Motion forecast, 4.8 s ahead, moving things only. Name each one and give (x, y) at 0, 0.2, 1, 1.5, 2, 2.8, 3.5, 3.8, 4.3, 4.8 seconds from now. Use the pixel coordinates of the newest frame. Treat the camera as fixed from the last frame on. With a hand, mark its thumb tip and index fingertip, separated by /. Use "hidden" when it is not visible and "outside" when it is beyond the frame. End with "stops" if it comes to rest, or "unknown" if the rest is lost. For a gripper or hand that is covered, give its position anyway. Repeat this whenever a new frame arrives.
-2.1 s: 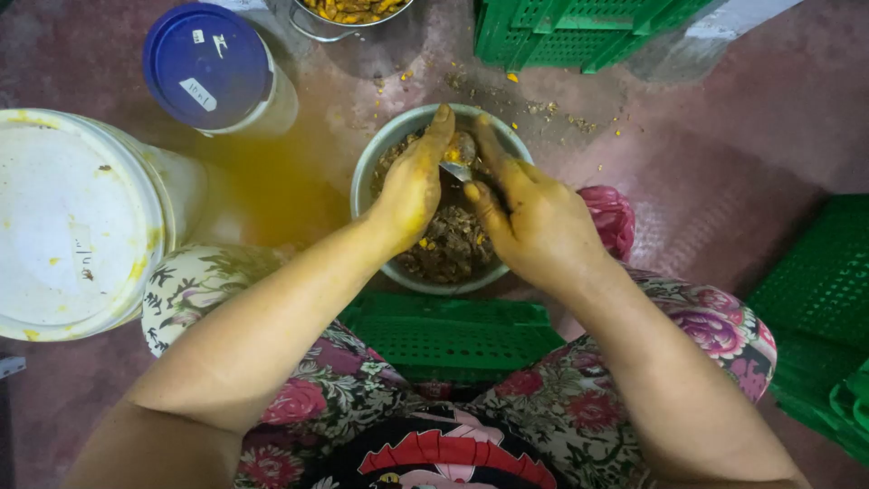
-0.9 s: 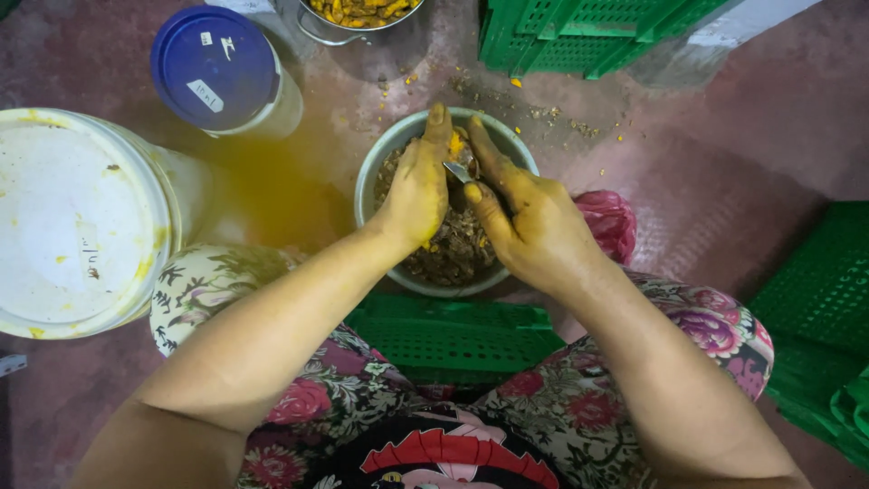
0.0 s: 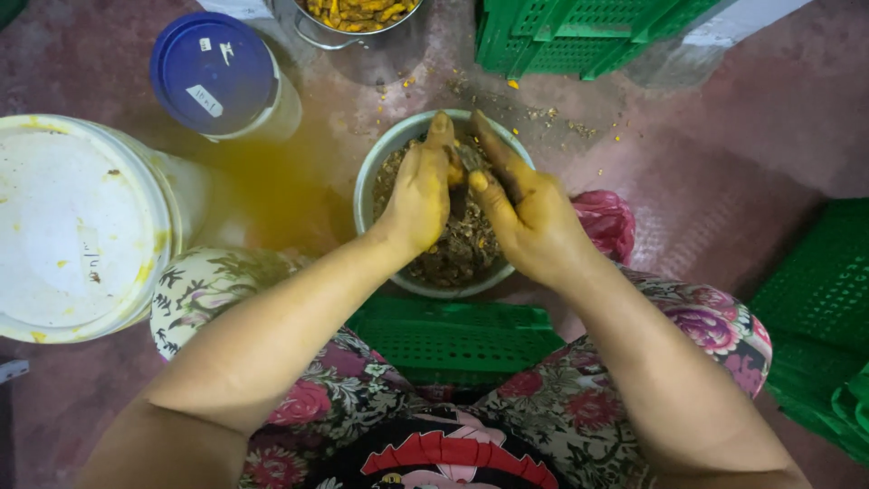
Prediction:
small knife with a brown handle: (483, 166) (462, 185) (467, 177) (464, 176) (495, 222) (468, 170) (470, 165) (465, 171) (461, 175) (496, 217)
left hand: (453, 137)/(491, 151) (444, 124)/(479, 144) (437, 133)/(470, 168) (442, 123)/(462, 176) (443, 134)/(461, 183) (447, 99)/(466, 139) (441, 115)/(463, 153) (437, 112)/(458, 154) (444, 125)/(463, 140) (446, 124)/(454, 113)
right hand: (471, 177)/(473, 124) (465, 195)/(466, 130) (469, 188)/(466, 129) (465, 188)/(462, 133) (477, 168)/(466, 150) (469, 182)/(465, 134) (471, 175)/(467, 121) (465, 185)/(459, 131) (461, 187)/(454, 139) (477, 171)/(466, 144)

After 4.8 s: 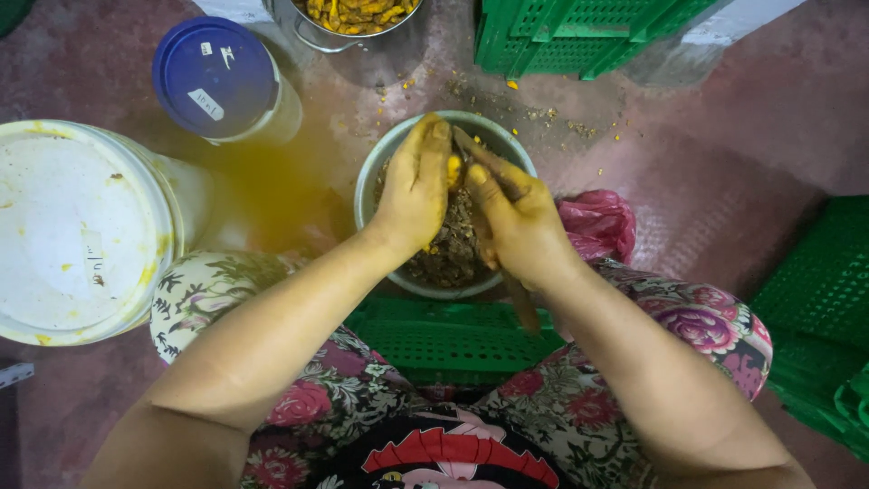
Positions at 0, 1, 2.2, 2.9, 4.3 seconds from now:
small knife with a brown handle: (493, 220) (498, 216) (464, 179) (478, 161) (490, 158)
left hand: (442, 129)/(450, 117) (447, 141)/(461, 131) (451, 130)/(474, 147) (453, 121)/(482, 138) (454, 120)/(457, 145)
right hand: (473, 175)/(462, 148) (474, 175)/(465, 138) (465, 190)/(463, 135) (472, 163)/(468, 125) (485, 162)/(487, 162)

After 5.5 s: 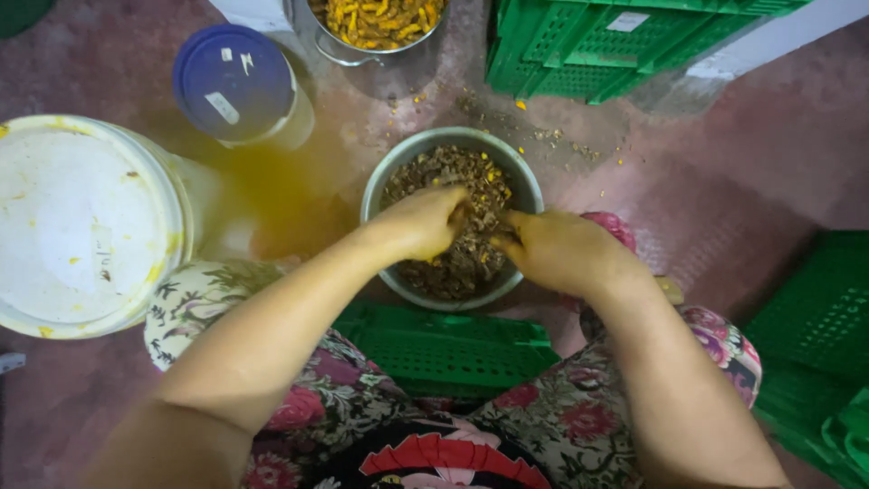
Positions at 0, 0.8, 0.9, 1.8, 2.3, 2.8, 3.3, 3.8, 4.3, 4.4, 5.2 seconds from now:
small knife with a brown handle: (508, 228) (538, 214) (545, 216) (482, 237) (486, 219) (489, 203) (517, 187) (516, 157) (553, 161) (545, 183) (552, 189)
slender turmeric root: hidden hidden hidden hidden hidden (458, 199) (474, 167) (475, 157) (504, 161) (508, 156) (507, 143)
left hand: (467, 220)/(467, 215) (440, 246)/(437, 235) (436, 240)/(447, 232) (421, 206)/(430, 195) (421, 271)/(430, 243) (445, 223)/(468, 192) (476, 186)/(490, 145) (505, 196)/(503, 125) (521, 176)/(510, 145) (510, 153)/(507, 141) (497, 114)/(506, 130)
right hand: (502, 240)/(509, 233) (521, 228)/(530, 204) (537, 222)/(542, 198) (465, 257)/(484, 240) (500, 241)/(513, 238) (477, 213)/(477, 206) (486, 190)/(508, 183) (481, 157)/(502, 145) (519, 128)/(515, 152) (508, 126)/(504, 143) (526, 131)/(521, 159)

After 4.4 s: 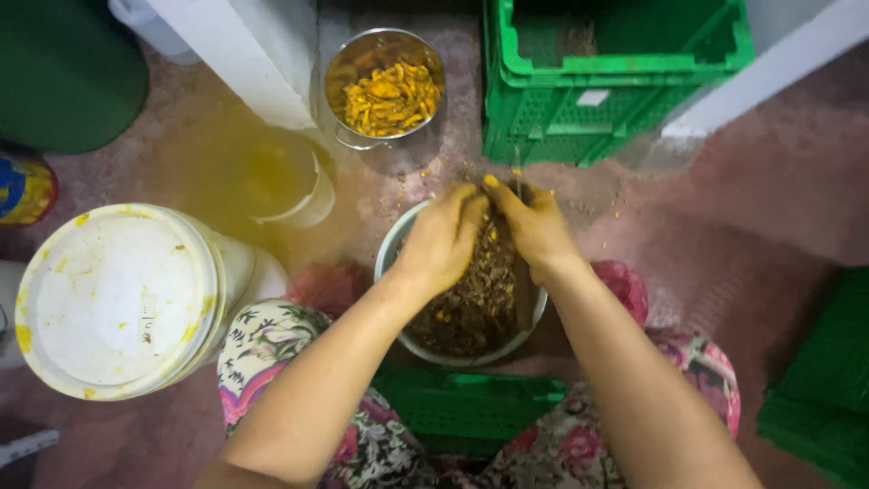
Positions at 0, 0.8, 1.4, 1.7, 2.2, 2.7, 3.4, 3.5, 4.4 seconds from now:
small knife with a brown handle: (521, 224) (526, 227) (541, 222) (543, 211) (538, 221) (529, 227) (533, 220) (534, 223) (501, 189)
slender turmeric root: (486, 204) (485, 194) (499, 192) (489, 191) (503, 184) (491, 191) (484, 185) (492, 190) (457, 194)
left hand: (484, 200)/(482, 192) (474, 172)/(484, 185) (501, 198)/(500, 179) (510, 208)/(503, 180) (503, 182)/(505, 177) (482, 177)/(483, 178) (481, 182)/(495, 172) (493, 181)/(497, 176) (462, 184)/(480, 147)
right hand: (485, 181)/(485, 196) (497, 184)/(498, 206) (510, 168)/(515, 191) (516, 165)/(520, 187) (517, 160)/(514, 189) (502, 173)/(501, 206) (500, 175)/(504, 200) (502, 175)/(504, 200) (502, 173)/(496, 193)

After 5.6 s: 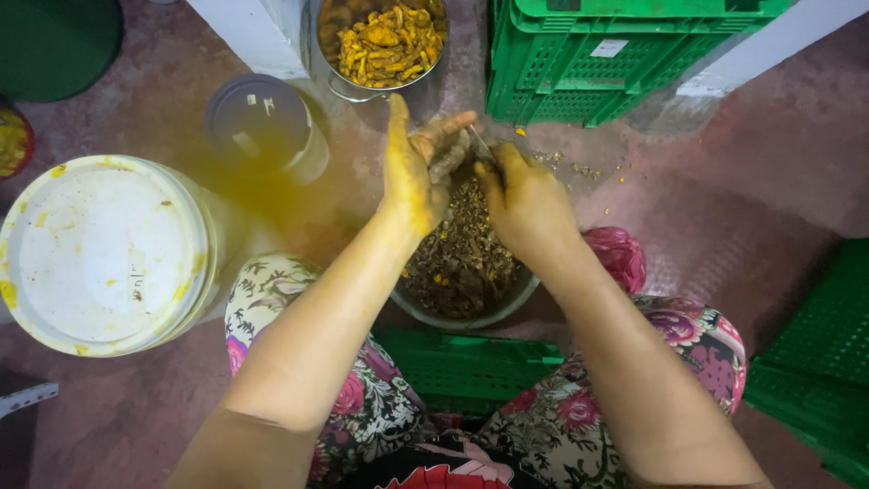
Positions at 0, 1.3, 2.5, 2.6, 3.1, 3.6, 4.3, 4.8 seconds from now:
small knife with a brown handle: (489, 158) (458, 177) (463, 170) (464, 173) (467, 173) (473, 167) (472, 169) (461, 197)
slender turmeric root: (449, 159) (452, 161) (444, 167) (444, 167) (452, 165) (455, 170) (456, 169) (467, 167)
left hand: (390, 103)/(473, 118) (396, 111)/(470, 137) (383, 109)/(476, 136) (387, 112)/(471, 138) (400, 109)/(485, 135) (396, 102)/(492, 124) (405, 110)/(486, 124) (436, 121)/(492, 130)
right hand: (480, 172)/(495, 156) (456, 218)/(463, 207) (468, 201)/(477, 196) (471, 212)/(480, 195) (463, 194)/(477, 186) (465, 176)/(465, 171) (467, 186)/(467, 181) (451, 207)/(449, 200)

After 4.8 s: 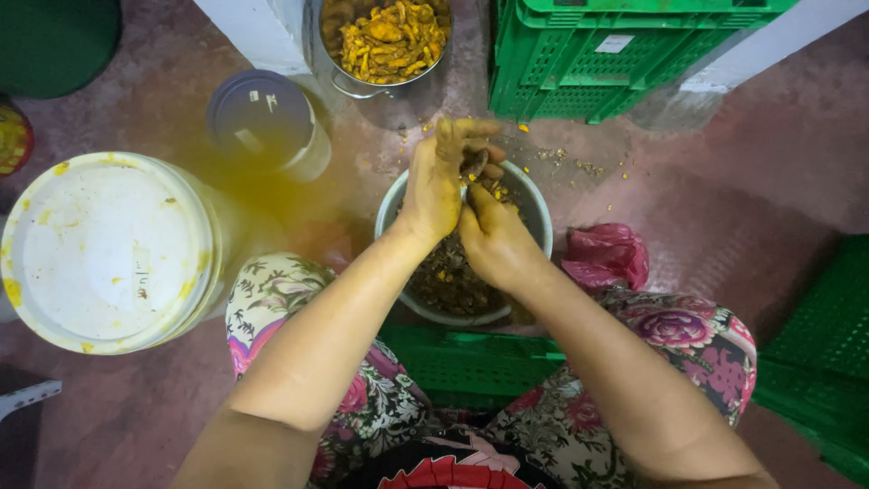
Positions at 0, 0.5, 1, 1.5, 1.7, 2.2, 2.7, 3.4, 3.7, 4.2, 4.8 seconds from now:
small knife with a brown handle: (466, 194) (470, 175) (451, 197) (484, 204) (484, 160) (471, 176) (491, 156) (478, 171) (457, 196) (462, 181) (452, 191)
slender turmeric root: (472, 164) (467, 166) (464, 169) (429, 156) (450, 169) (452, 178) (467, 179) (463, 178) (469, 170) (462, 166) (457, 171)
left hand: (442, 118)/(498, 126) (396, 102)/(482, 91) (388, 99)/(499, 101) (353, 95)/(456, 105) (378, 95)/(490, 118) (388, 103)/(495, 129) (396, 99)/(502, 117) (408, 101)/(507, 127) (402, 98)/(498, 125) (393, 93)/(490, 114) (386, 100)/(484, 123)
right hand: (455, 204)/(454, 197) (470, 194)/(466, 191) (451, 217)/(454, 225) (467, 217)/(494, 206) (481, 181)/(491, 195) (467, 191)/(467, 205) (488, 175)/(483, 176) (466, 185)/(477, 189) (451, 204)/(461, 213) (465, 198)/(468, 203) (456, 209)/(458, 218)

